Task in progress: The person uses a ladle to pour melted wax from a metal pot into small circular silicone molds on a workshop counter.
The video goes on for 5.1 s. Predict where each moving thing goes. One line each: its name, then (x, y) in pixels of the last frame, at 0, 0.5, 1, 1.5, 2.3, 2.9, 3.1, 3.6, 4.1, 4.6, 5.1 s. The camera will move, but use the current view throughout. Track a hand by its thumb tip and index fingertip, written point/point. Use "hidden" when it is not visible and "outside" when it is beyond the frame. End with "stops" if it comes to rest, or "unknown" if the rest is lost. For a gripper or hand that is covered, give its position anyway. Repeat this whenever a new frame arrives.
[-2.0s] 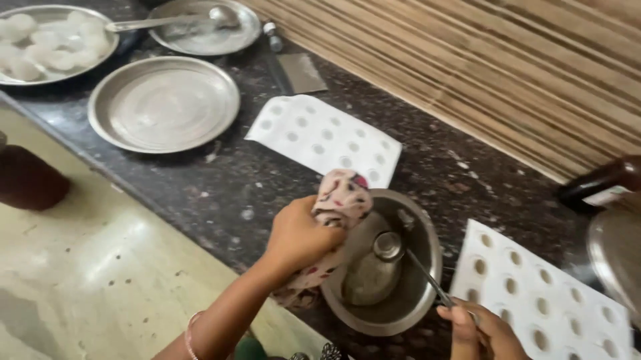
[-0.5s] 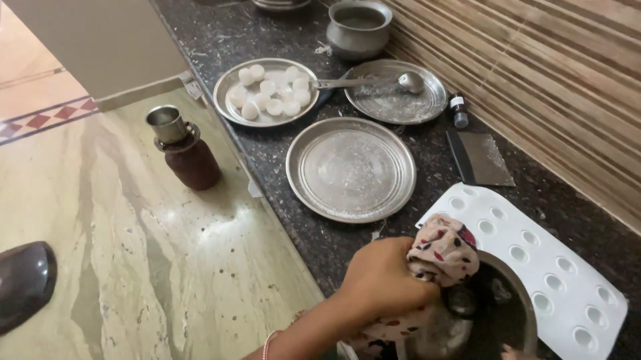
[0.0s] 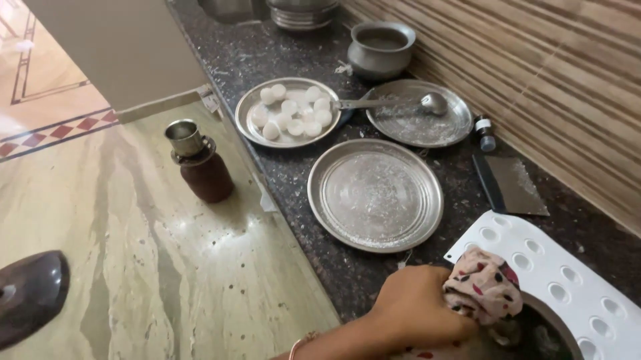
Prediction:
round steel pot: (521, 340) (488, 339) (490, 323) (491, 320) (501, 326) (489, 318) (475, 318) (453, 314) (452, 313) (458, 313) (462, 312)
small steel ladle: hidden outside (484, 353) (495, 331) (546, 314) (629, 311) outside outside outside (624, 326) (607, 319)
pink patterned cloth: (476, 298) (459, 283) (461, 270) (451, 270) (450, 275) (438, 270) (424, 269) (398, 266) (396, 265) (403, 264) (404, 266)
left hand: (478, 330)/(453, 305) (472, 301)/(462, 279) (465, 284)/(455, 265) (460, 282)/(449, 261) (465, 277)/(445, 262) (455, 271)/(428, 264) (439, 272)/(418, 260) (410, 270)/(395, 258) (409, 271)/(393, 259) (411, 270)/(395, 259) (413, 272)/(399, 261)

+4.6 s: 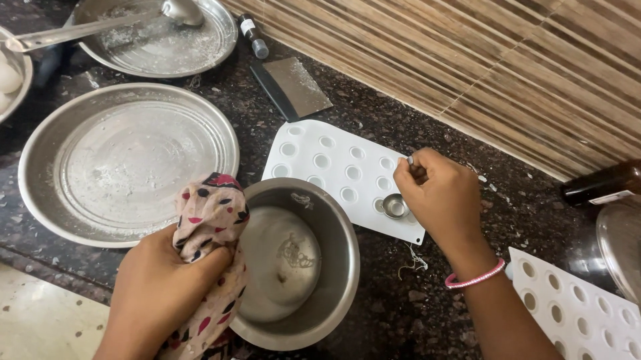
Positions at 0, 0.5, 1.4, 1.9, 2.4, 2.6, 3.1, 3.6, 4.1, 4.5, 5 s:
round steel pot: (288, 264) (291, 263) (298, 262) (313, 269) (312, 269) (317, 267) (319, 264) (299, 266) (290, 261) stops
small steel ladle: (401, 199) (390, 200) (444, 184) (325, 269) (326, 270) (341, 254) (414, 197) (451, 203) (435, 205) (415, 202) (404, 209)
pink patterned cloth: (212, 250) (214, 252) (223, 250) (259, 244) (258, 245) (253, 248) (252, 251) (222, 255) (213, 250) (213, 246) (219, 248)
left hand: (221, 255)/(204, 246) (223, 256)/(208, 246) (237, 249)/(221, 239) (269, 252)/(250, 239) (268, 253)/(247, 246) (268, 249)/(247, 238) (265, 244)/(246, 235) (231, 260)/(220, 241) (221, 255)/(212, 242) (222, 255)/(213, 244) (226, 252)/(220, 241)
right hand: (402, 162)/(411, 175) (379, 157)/(390, 166) (500, 147)/(494, 155) (338, 253)/(346, 253) (341, 254)/(347, 254) (361, 230)/(364, 234) (461, 153)/(455, 166) (478, 164)/(476, 177) (442, 164)/(449, 182) (406, 151)/(415, 162) (378, 145)/(387, 151)

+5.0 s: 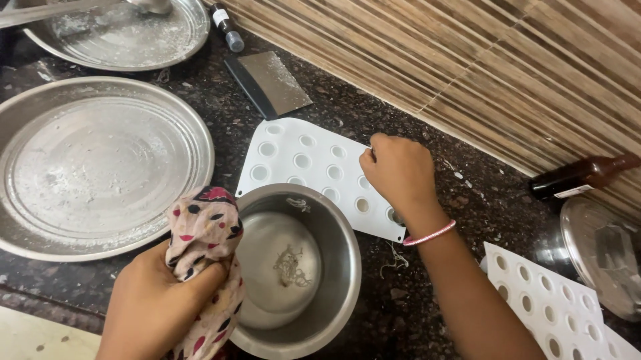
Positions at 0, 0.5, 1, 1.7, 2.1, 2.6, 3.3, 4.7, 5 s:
round steel pot: (286, 271) (290, 275) (309, 278) (324, 298) (327, 297) (327, 287) (296, 278) (289, 274) (293, 273)
small steel ladle: (396, 214) (410, 221) (353, 284) (330, 301) (332, 302) (371, 257) (426, 177) (407, 185) (396, 190)
pink patterned cloth: (206, 264) (210, 272) (230, 266) (270, 272) (276, 270) (254, 273) (214, 269) (202, 269) (206, 267)
left hand: (215, 269)/(208, 256) (220, 272)/(205, 259) (246, 267)/(226, 252) (278, 287)/(262, 264) (283, 285)/(259, 271) (274, 274)/(249, 255) (224, 281)/(218, 267) (212, 276)/(210, 260) (216, 276)/(213, 260)
right hand: (368, 150)/(377, 156) (406, 153)/(411, 162) (398, 266)/(393, 264) (344, 295)/(353, 289) (346, 294)/(355, 290) (403, 230)/(401, 235) (462, 135)/(456, 150) (395, 141)/(407, 149) (372, 139)/(384, 146)

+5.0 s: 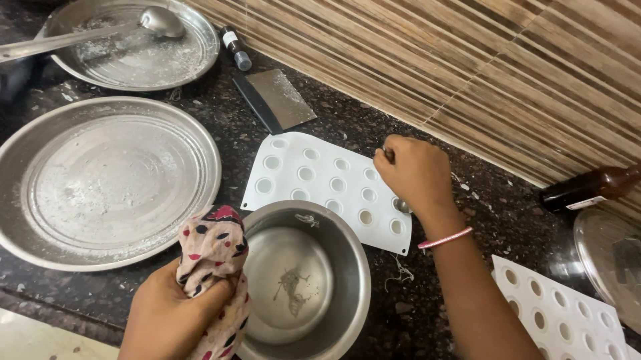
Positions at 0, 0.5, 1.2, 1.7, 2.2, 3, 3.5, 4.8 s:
round steel pot: (299, 285) (302, 289) (323, 292) (344, 294) (347, 303) (347, 307) (341, 303) (306, 295)
small steel ladle: (402, 202) (413, 201) (447, 253) (340, 311) (349, 314) (356, 309) (392, 276) (435, 229)
pink patterned cloth: (215, 278) (218, 283) (250, 272) (299, 257) (307, 261) (313, 266) (276, 280) (219, 289)
left hand: (224, 287)/(222, 271) (231, 288)/(223, 275) (263, 271)/(249, 261) (302, 273)/(281, 256) (308, 283)/(285, 264) (317, 284)/(287, 268) (293, 283)/(272, 270) (234, 289)/(222, 273)
right hand: (377, 152)/(389, 158) (348, 159)/(355, 162) (524, 259)/(510, 263) (367, 334)/(369, 325) (366, 329)/(373, 326) (381, 321)/(385, 315) (440, 258)/(433, 261) (452, 188)/(454, 203)

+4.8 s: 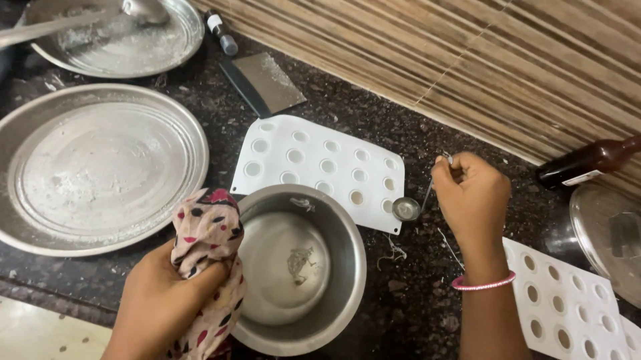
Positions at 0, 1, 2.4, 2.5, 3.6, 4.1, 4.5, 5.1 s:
round steel pot: (295, 270) (301, 272) (324, 287) (323, 286) (338, 296) (333, 292) (334, 293) (342, 299)
small steel ladle: (423, 202) (404, 206) (315, 281) (328, 268) (347, 295) (345, 284) (344, 298) (343, 308)
pink patterned cloth: (208, 265) (218, 266) (253, 262) (254, 256) (279, 264) (292, 251) (299, 247) (316, 252)
left hand: (222, 264)/(212, 250) (233, 265)/(223, 255) (261, 266)/(254, 248) (260, 269)/(252, 253) (285, 285)/(274, 258) (293, 271)/(269, 255) (299, 267)/(270, 251) (316, 276)/(283, 258)
right hand: (438, 160)/(441, 175) (404, 159)/(415, 170) (339, 328)/(345, 318) (347, 341)/(353, 330) (368, 347)/(372, 333) (371, 334)/(371, 317) (374, 351)/(375, 340) (358, 359)/(365, 346)

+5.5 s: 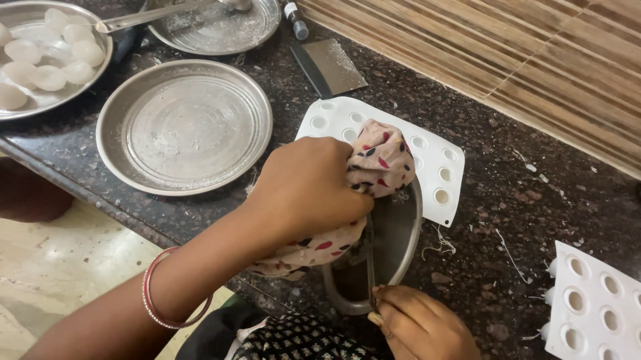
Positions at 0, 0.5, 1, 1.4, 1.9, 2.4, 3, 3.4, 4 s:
round steel pot: (373, 240) (377, 235) (376, 230) (359, 231) (342, 235) (346, 235) (348, 233) (346, 233) (342, 236)
small steel ladle: (370, 262) (391, 235) (445, 188) (502, 147) (497, 160) (489, 159) (481, 158) (496, 141) (481, 140)
pink patterned cloth: (366, 185) (342, 189) (311, 196) (297, 199) (272, 201) (275, 203) (278, 204) (273, 206) (268, 205)
left hand: (356, 201)/(338, 183) (345, 202)/(321, 187) (328, 193)/(314, 188) (302, 209)/(297, 200) (282, 218)/(280, 198) (286, 217)/(285, 200) (287, 215)/(285, 199) (281, 218)/(281, 203) (281, 220)/(281, 207)
right hand: (373, 320)/(381, 309) (420, 237)/(428, 234) (492, 161)/(488, 168) (562, 108)/(551, 122) (523, 124)/(524, 143) (502, 124)/(511, 140) (494, 120)/(501, 137) (527, 99)/(525, 115) (485, 96)/(494, 109)

